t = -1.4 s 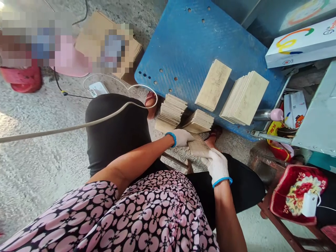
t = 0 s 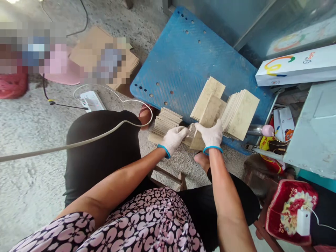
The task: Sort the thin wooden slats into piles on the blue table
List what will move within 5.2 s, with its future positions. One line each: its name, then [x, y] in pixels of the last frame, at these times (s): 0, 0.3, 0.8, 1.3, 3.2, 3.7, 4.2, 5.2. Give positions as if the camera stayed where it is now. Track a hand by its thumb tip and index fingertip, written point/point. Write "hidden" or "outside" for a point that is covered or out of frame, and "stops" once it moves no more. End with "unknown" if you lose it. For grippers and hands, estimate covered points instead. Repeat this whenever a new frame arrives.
thin wooden slat: [208, 120] [211, 98] [207, 92] [211, 98] [211, 98] [211, 98] hidden hidden
thin wooden slat: hidden hidden hidden hidden [195, 143] [207, 124] [213, 99] [210, 99]
left hand: [189, 132]/[190, 134] [190, 144]/[194, 145] [188, 144]/[189, 146] [185, 141]/[189, 140] [190, 142]/[193, 139] [189, 127]/[189, 125] [188, 139]/[191, 134] [184, 138]/[188, 134]
right hand: [196, 124]/[217, 118] [202, 106]/[220, 103] [198, 99]/[216, 98] [214, 118]/[218, 118] unknown

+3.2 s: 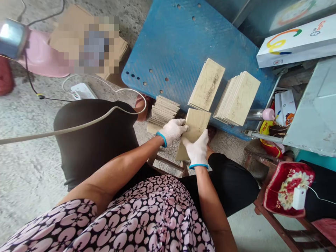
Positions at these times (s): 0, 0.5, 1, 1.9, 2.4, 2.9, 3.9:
thin wooden slat: [194, 131] [205, 110] [210, 84] stops
thin wooden slat: hidden hidden hidden hidden [194, 128] [191, 132] [195, 141]
left hand: [189, 130]/[191, 127] [186, 114]/[186, 113] [186, 126]/[189, 122] [182, 126]/[186, 122] [185, 134]/[189, 120] [181, 136]/[184, 125] [188, 134]/[186, 135]

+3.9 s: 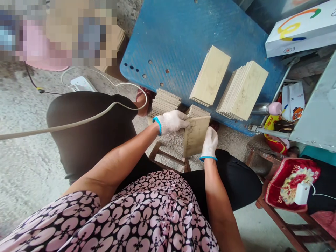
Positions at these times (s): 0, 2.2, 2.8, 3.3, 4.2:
thin wooden slat: [196, 135] [210, 74] stops
thin wooden slat: hidden hidden [196, 121] [195, 125] [195, 132]
left hand: [189, 128]/[187, 129] [184, 117]/[189, 113] [187, 126]/[192, 113] [186, 126]/[191, 116] [189, 123]/[189, 124]
right hand: [209, 129]/[207, 127] [214, 82]/[218, 84] [205, 121]/[204, 124] [201, 128]/[202, 127] [191, 132]/[202, 125]

